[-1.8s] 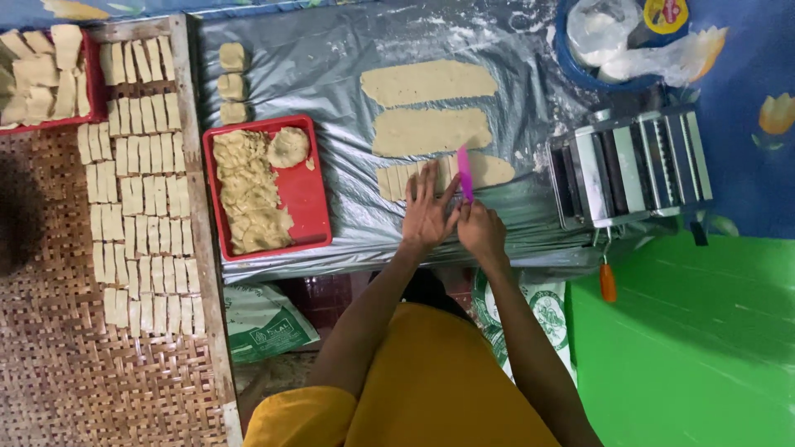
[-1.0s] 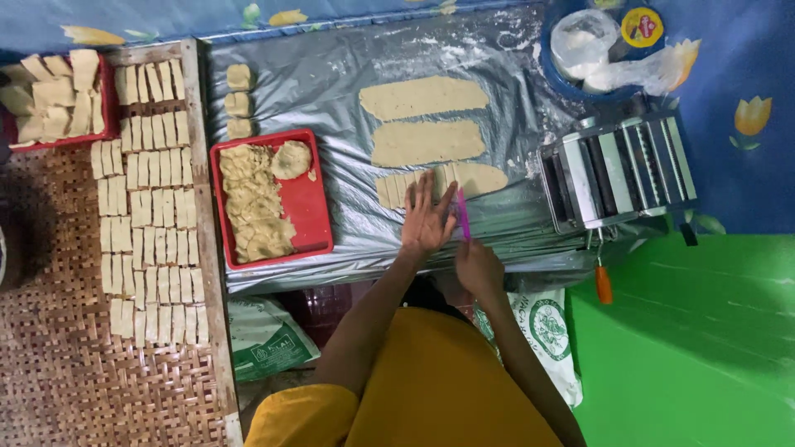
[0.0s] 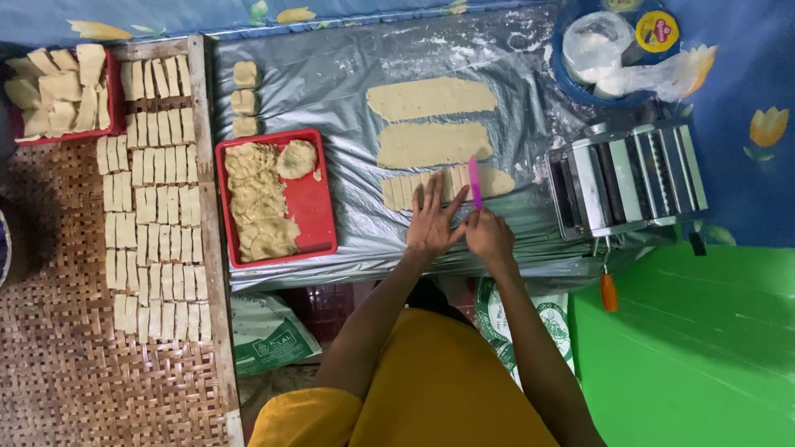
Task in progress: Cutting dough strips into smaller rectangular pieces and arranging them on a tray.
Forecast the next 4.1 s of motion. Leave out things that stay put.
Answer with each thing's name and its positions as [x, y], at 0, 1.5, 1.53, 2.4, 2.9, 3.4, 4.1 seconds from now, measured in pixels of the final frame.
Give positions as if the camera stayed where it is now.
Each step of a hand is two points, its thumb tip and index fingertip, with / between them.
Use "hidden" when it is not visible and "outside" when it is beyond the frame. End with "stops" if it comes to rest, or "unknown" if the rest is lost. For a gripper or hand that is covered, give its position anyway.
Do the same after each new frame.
pink plastic knife: [476, 187] [486, 225] [486, 223] [471, 202] [472, 206] [482, 221] [487, 232]
left hand: [471, 223]/[469, 186] [471, 223]/[462, 190] [471, 223]/[462, 190] [469, 224]/[464, 194] [467, 225]/[461, 195] [466, 220]/[458, 186] [463, 190]/[461, 169]
right hand: [469, 215]/[473, 228] [484, 245]/[486, 262] [483, 245]/[484, 261] [466, 224]/[474, 238] [468, 226]/[470, 244] [477, 241]/[479, 260] [488, 253]/[484, 275]

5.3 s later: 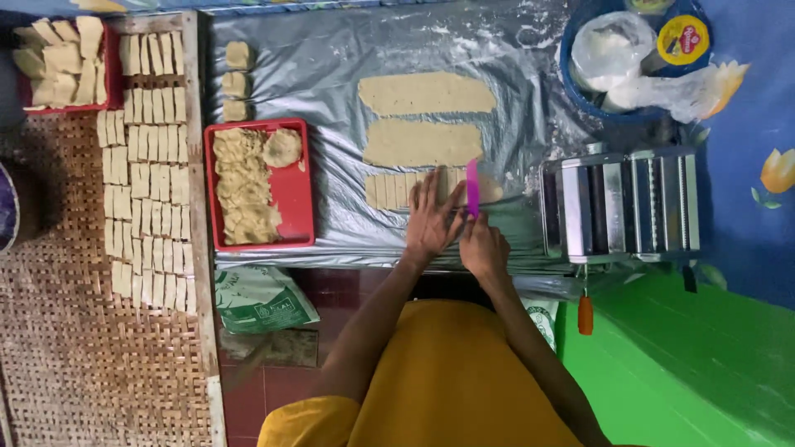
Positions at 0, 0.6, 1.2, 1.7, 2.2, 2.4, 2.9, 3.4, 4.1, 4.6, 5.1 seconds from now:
pink plastic knife: [473, 191] [471, 194] [478, 236] [476, 226] [485, 228] [498, 231] [485, 203] [484, 203] [482, 205] [488, 239] [517, 252]
left hand: [465, 211]/[467, 183] [466, 216]/[464, 186] [469, 253]/[459, 244] unknown
right hand: [470, 218]/[475, 222] [471, 218]/[474, 228] [474, 264]/[480, 272] [474, 249]/[477, 262] [482, 254]/[487, 268] [496, 256]/[491, 266] [481, 231]/[485, 238] [481, 225]/[483, 232] [475, 228]/[481, 242] [485, 264]/[483, 277] [513, 277]/[507, 292]

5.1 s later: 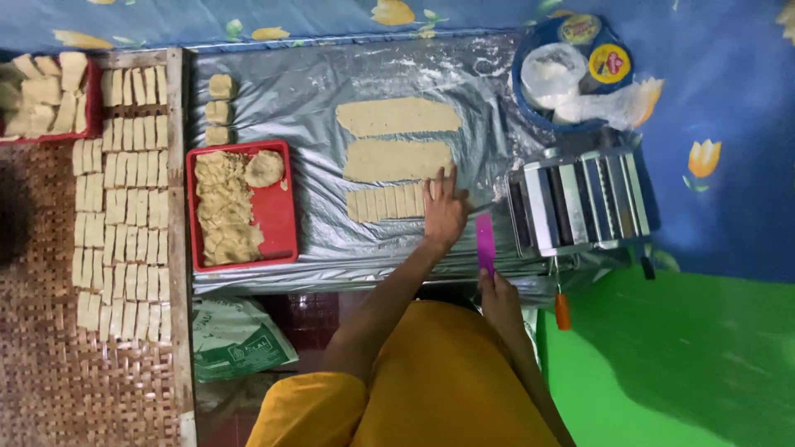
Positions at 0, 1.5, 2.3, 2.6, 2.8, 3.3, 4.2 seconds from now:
pink plastic knife: [486, 247] [328, 240] [282, 237] stops
rounded dough end piece: [460, 199] [275, 248] [209, 197] hidden hidden hidden hidden
left hand: [470, 208]/[467, 194] [287, 239]/[283, 236] [230, 195]/[228, 190] [246, 185]/[241, 168] [246, 180]/[247, 173] [253, 178]/[242, 156] [240, 168]/[233, 150]
right hand: [484, 270]/[480, 286] [356, 259]/[350, 239] [234, 193]/[227, 188] [253, 175]/[247, 166] [252, 171]/[234, 148] [262, 166]/[261, 155] [254, 178]/[243, 150]

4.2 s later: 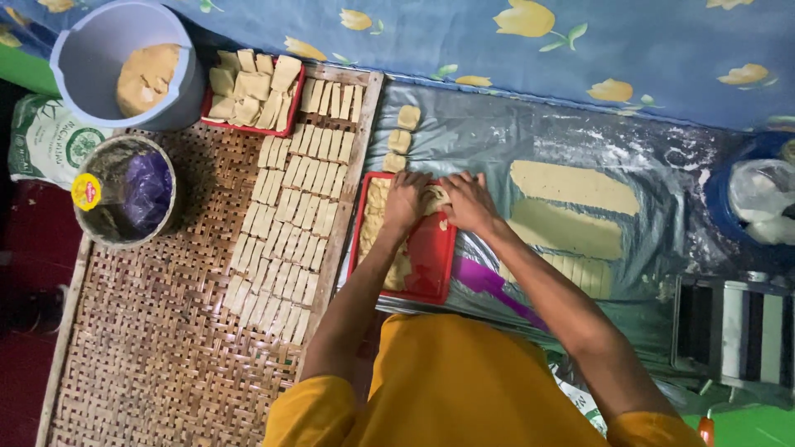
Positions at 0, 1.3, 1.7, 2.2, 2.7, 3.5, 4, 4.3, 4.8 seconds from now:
left hand: [431, 196]/[430, 178] [424, 210]/[420, 200] [425, 191]/[419, 195] [428, 193]/[427, 185] [420, 195]/[417, 196] [425, 202]/[429, 189] [425, 196]/[427, 181] [424, 191]/[426, 184] [430, 195]/[427, 192]

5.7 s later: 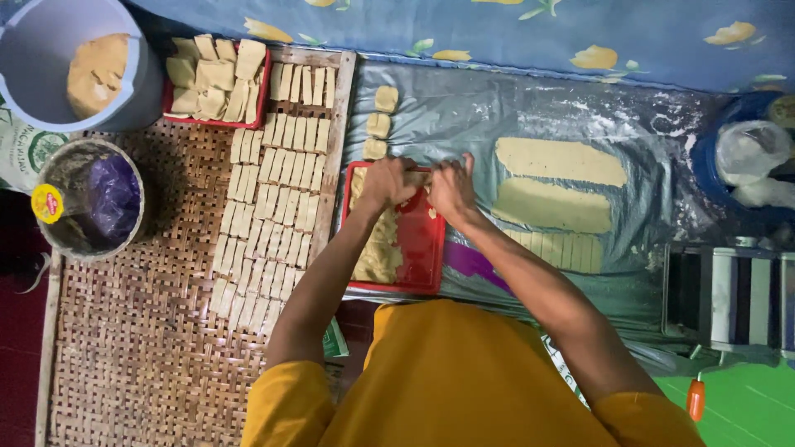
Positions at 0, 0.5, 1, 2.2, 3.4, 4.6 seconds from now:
left hand: [415, 189]/[404, 178] [425, 183]/[415, 175] [423, 181]/[415, 168] [422, 193]/[411, 176] [395, 192]/[397, 174] [397, 188]/[399, 172]

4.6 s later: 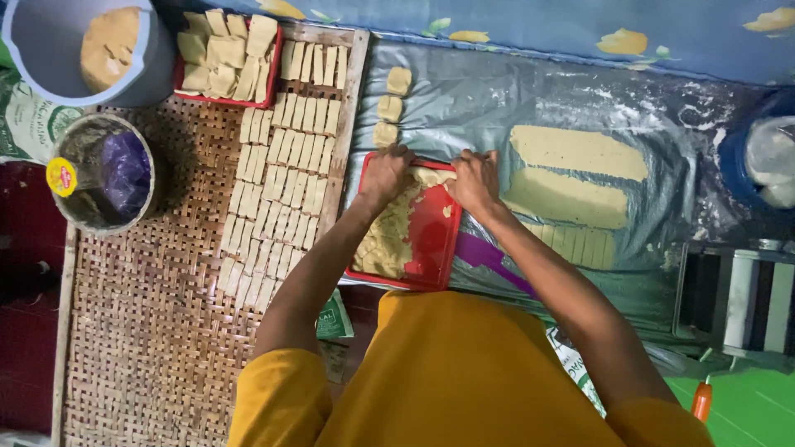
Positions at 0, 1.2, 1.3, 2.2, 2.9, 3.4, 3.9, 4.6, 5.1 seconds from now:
pink plastic knife: [492, 261] [492, 261] [492, 261] [492, 261] [492, 261] [492, 261] [492, 261] [499, 261] [562, 215]
left hand: [410, 177]/[413, 160] [423, 179]/[424, 160] [423, 179]/[427, 160] [423, 183]/[425, 165] [418, 177]/[416, 166] [421, 169]/[415, 161] [443, 192]/[452, 174] [475, 203]/[480, 191] [494, 198]/[500, 186]
right hand: [449, 182]/[453, 169] [441, 186]/[452, 169] [440, 183]/[449, 169] [436, 190]/[440, 170] [437, 186]/[446, 163] [533, 234]/[536, 222] [550, 239]/[552, 233] [514, 284]/[517, 268] [558, 239]/[554, 237]

